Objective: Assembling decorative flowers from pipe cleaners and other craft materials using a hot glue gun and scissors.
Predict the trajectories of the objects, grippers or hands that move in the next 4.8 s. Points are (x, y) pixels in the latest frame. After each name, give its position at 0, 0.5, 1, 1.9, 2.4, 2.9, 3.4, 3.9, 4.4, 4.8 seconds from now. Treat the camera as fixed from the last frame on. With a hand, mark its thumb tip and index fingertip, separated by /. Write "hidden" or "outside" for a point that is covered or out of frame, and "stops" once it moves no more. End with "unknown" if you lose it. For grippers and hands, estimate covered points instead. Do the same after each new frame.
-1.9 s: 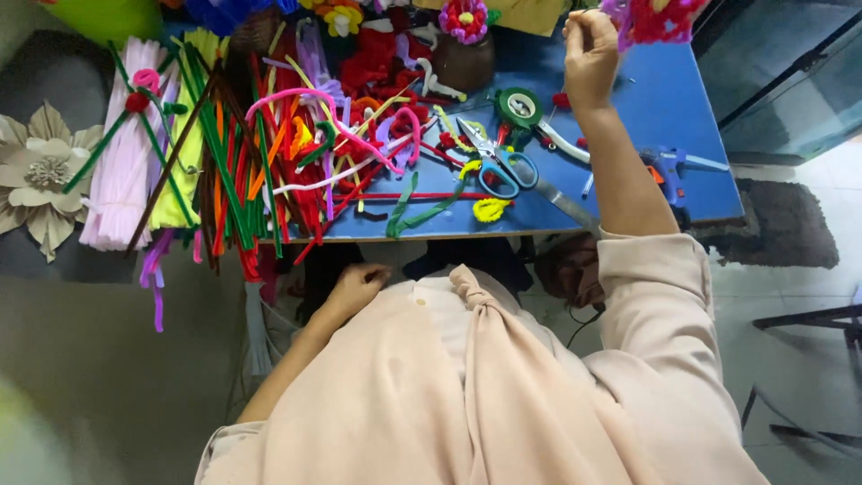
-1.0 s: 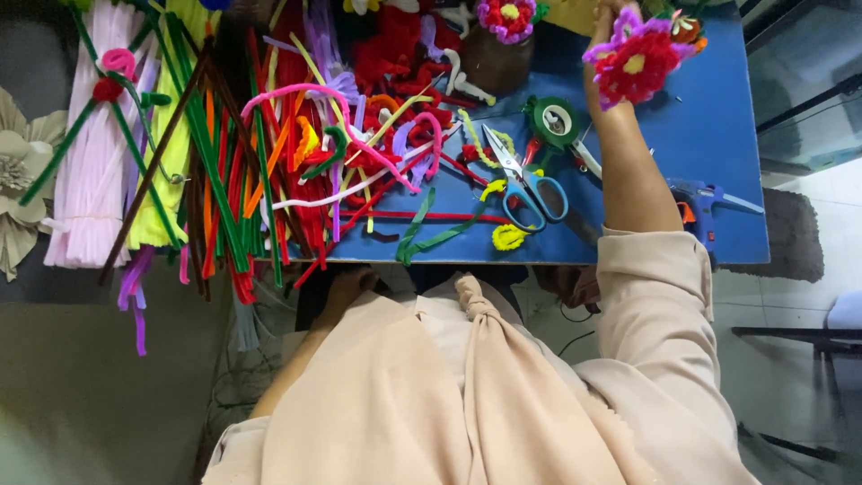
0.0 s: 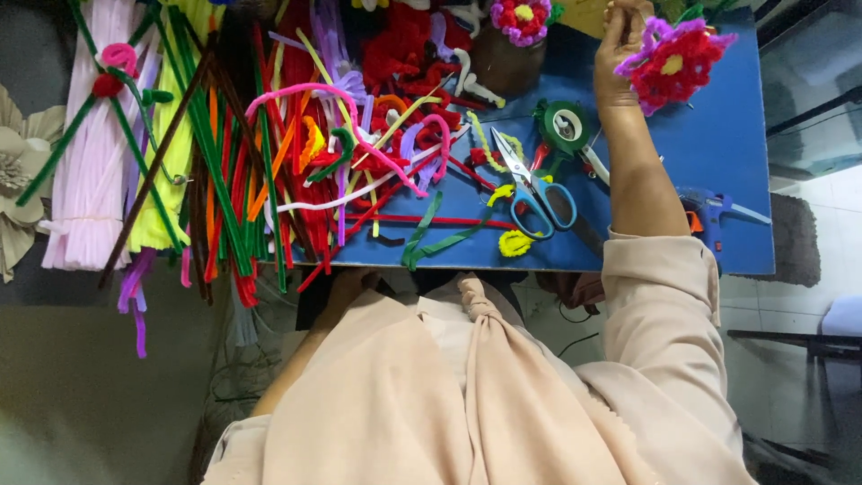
red and purple pipe cleaner flower: (672, 63) (700, 84) (641, 113) (613, 106) (604, 104) (627, 151) stops
red and purple pipe cleaner flower: (521, 15) (521, 15) (521, 15) (521, 15) (521, 15) (521, 15) outside (521, 62) (539, 176) (475, 251)
small yellow flower center: (523, 12) (523, 12) (523, 12) (523, 12) (523, 12) (523, 12) (523, 35) (523, 62) (504, 123) (485, 183)
left hand: (379, 279)/(378, 271) (377, 279)/(375, 271) (378, 281)/(376, 273) (374, 276)/(373, 270) (375, 272)/(373, 265) (369, 273)/(374, 272) (369, 272)/(372, 265) (371, 277)/(374, 271) (400, 314)/(413, 305) (451, 268)/(453, 251)
right hand: (615, 12)/(612, 7) (604, 10)/(597, 12) (604, 13)/(601, 8) (584, 16)/(583, 12) (653, 94)/(644, 78) (539, 148)/(530, 135) (514, 48)/(518, 18) (514, 87)/(519, 82) (544, 190)/(537, 182) (493, 265)/(490, 257)

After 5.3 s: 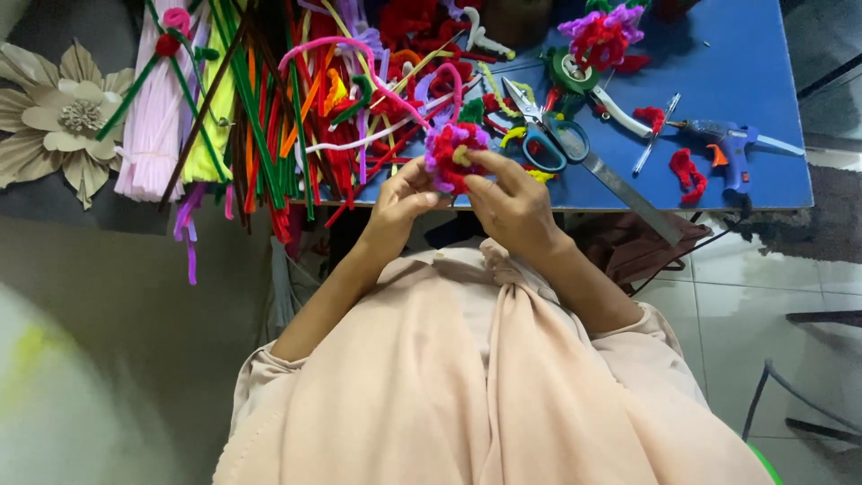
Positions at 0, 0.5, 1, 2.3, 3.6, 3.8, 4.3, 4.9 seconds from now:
red and purple pipe cleaner flower: (457, 156) (420, 176) (420, 175) (426, 185) (447, 184) (433, 176) (410, 164) (429, 178)
small yellow flower center: (461, 156) (422, 177) hidden (425, 184) (516, 171) (563, 147) (488, 152) (486, 157)
left hand: (447, 191)/(448, 161) (417, 170)/(426, 162) (411, 175)/(418, 173) (419, 177)/(427, 169) (433, 192)/(433, 180) (417, 180)/(420, 173) (394, 192)/(412, 180) (412, 190)/(420, 197)
right hand: (462, 184)/(461, 176) (475, 199)/(473, 180) (465, 210)/(455, 205) (460, 208)/(451, 208) (509, 181)/(511, 176) (560, 154)/(564, 155) (488, 156)/(496, 158) (648, 175)/(645, 172)

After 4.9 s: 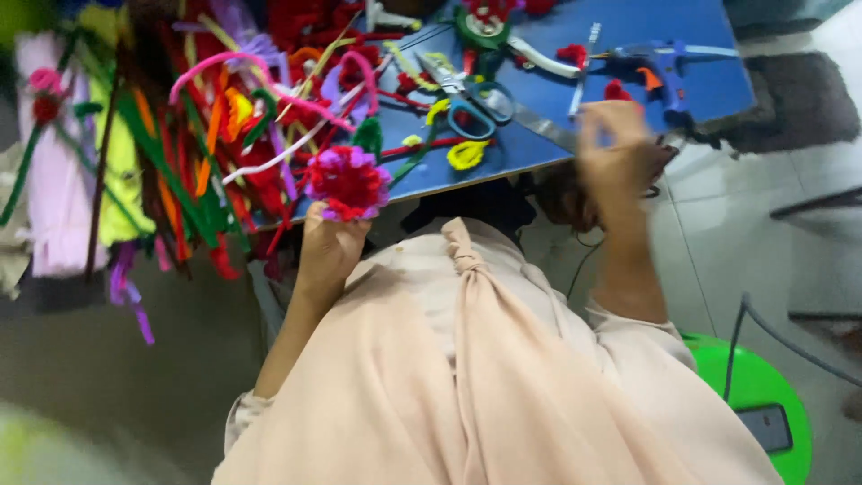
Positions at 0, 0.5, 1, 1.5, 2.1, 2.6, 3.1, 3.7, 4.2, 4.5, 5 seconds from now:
red and purple pipe cleaner flower: (346, 183) (407, 231) (398, 229) (389, 198) (366, 213) (393, 210) (378, 197) (381, 202) (383, 194) (378, 201) (374, 199)
blue hot glue gun: (663, 59) (663, 59) (663, 59) (663, 59) (663, 59) (663, 59) (663, 59) (730, 40) (485, 193) (455, 190) (449, 177)
left hand: (337, 199)/(349, 203) (397, 227)/(397, 203) (395, 233)/(405, 234) (372, 212)/(393, 207) (346, 213)/(367, 196) (382, 211)/(390, 199) (367, 204)/(388, 188) (373, 218)/(378, 188) (389, 210)/(383, 185) (388, 216)/(384, 192) (383, 218)/(377, 188)
right hand: (577, 121)/(573, 118) (464, 191)/(446, 171) (439, 182)/(430, 196) (419, 176)/(401, 169) (427, 179)/(426, 142) (461, 181)/(454, 167) (694, 87)/(697, 86) (683, 101)/(700, 84) (486, 219)/(477, 222) (460, 217)/(472, 221) (450, 210)/(472, 211)

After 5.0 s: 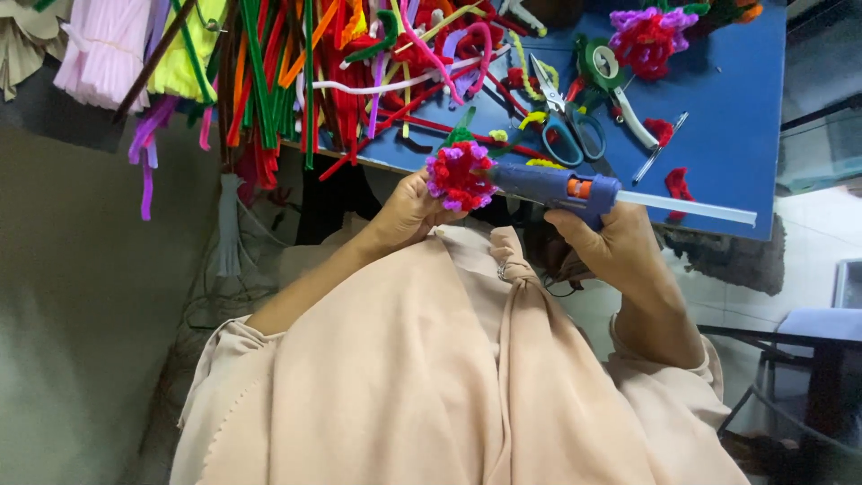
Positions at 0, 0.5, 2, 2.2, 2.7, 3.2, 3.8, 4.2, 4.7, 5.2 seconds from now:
blue hot glue gun: (568, 190) (579, 184) (543, 177) (558, 180) (529, 185) (529, 191) (534, 182) (543, 180) (549, 181) (519, 187)
left hand: (463, 198)/(466, 166) (461, 190)/(459, 155) (454, 183)/(449, 150) (451, 183)/(448, 151) (445, 186)/(446, 154) (449, 189)/(447, 155) (447, 187)/(445, 157) (443, 185)/(442, 157) (449, 186)/(446, 155) (434, 187)/(455, 159)
right hand: (552, 219)/(564, 229) (566, 206)/(561, 212) (527, 204)/(551, 181) (536, 201)/(556, 183) (520, 206)/(551, 198) (524, 212)/(550, 203) (540, 198)/(553, 193) (542, 198)/(559, 186) (542, 198)/(566, 184) (513, 208)/(560, 201)

